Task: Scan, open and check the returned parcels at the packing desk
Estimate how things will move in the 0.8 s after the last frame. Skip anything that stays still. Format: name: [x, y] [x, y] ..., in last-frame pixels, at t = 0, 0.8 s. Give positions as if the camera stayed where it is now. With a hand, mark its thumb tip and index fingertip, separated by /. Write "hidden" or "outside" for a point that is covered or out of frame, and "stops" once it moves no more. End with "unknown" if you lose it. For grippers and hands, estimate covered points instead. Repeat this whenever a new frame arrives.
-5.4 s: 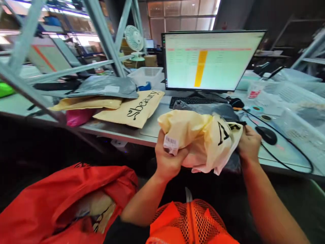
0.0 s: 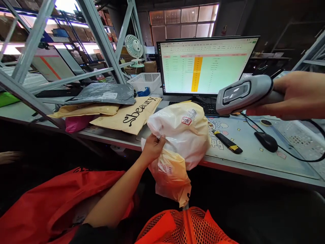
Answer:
cream and white plastic bag with black lettering: [177, 146] [169, 148]
left hand: [166, 136]/[164, 136] [157, 138]/[157, 144]

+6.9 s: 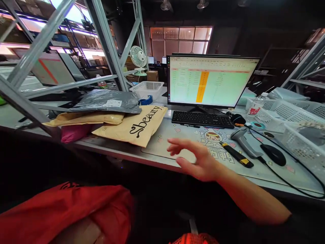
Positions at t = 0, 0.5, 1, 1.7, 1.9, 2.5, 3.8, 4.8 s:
gray barcode scanner: [244, 142] [244, 142] [244, 142] [241, 138] [240, 137] [245, 134] [245, 140] [245, 140]
gray plastic mailer with white label: [108, 102] [108, 102] [108, 102] [103, 99] [135, 116] [187, 149] [188, 148] [195, 148]
right hand: [179, 162]/[167, 142] [241, 174]/[224, 171] [205, 134]/[203, 130] unknown

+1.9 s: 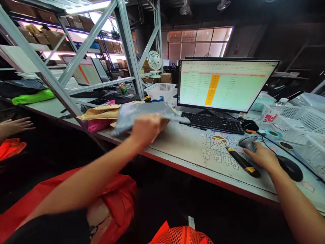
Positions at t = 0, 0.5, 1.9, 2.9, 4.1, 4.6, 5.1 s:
gray barcode scanner: [249, 144] [251, 140] [255, 148] stops
gray plastic mailer with white label: [145, 114] [190, 149] [191, 149] [196, 148] [192, 153] [191, 151] [194, 151]
black and yellow utility knife: [244, 163] [244, 163] [244, 163] hidden [251, 165] stops
left hand: [156, 120]/[157, 120] [218, 196]/[216, 176] [194, 182]/[204, 166] [161, 140]/[162, 137] [197, 146]/[196, 141] [201, 149]/[199, 141] unknown
right hand: [244, 148]/[253, 144] [250, 151]/[260, 155] [221, 129]/[225, 127] unknown

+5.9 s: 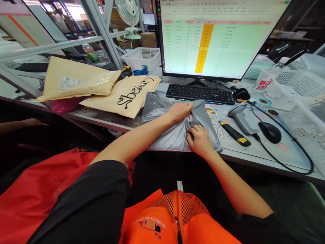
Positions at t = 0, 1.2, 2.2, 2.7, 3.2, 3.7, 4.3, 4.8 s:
gray plastic mailer with white label: [179, 125] [177, 118] [177, 136] [180, 136] [182, 144] [182, 144] [181, 124] [187, 136]
left hand: [187, 109]/[189, 107] [189, 120]/[184, 113] [180, 133]/[183, 125] [185, 129]/[187, 126] [185, 138]/[186, 143] [192, 142]/[190, 140] [190, 109]/[187, 112] [189, 89]/[184, 93]
right hand: [188, 133]/[186, 133] [188, 127]/[189, 127] [186, 135]/[188, 137] [188, 150]/[190, 147] [187, 150]/[191, 143] [193, 149]/[194, 138] [182, 153]/[193, 157] [189, 176]/[196, 188]

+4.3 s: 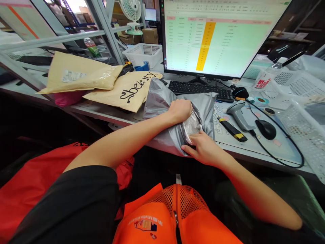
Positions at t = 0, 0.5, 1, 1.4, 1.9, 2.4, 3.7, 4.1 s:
gray plastic mailer with white label: [182, 119] [187, 130] [184, 125] [180, 113] [179, 110] [179, 123] [171, 133] [173, 133]
left hand: [190, 105]/[187, 108] [190, 86]/[185, 90] [191, 133]/[200, 101] [181, 102]/[181, 96] [175, 94]/[175, 89] [175, 94]/[176, 88] [182, 144]/[178, 137] [189, 153]/[187, 136]
right hand: [182, 145]/[192, 150] [188, 166]/[195, 176] [190, 151]/[194, 149] [162, 132]/[173, 127] [166, 139]/[176, 134] [168, 151]/[171, 155] [214, 151]/[214, 140] [203, 137]/[203, 129]

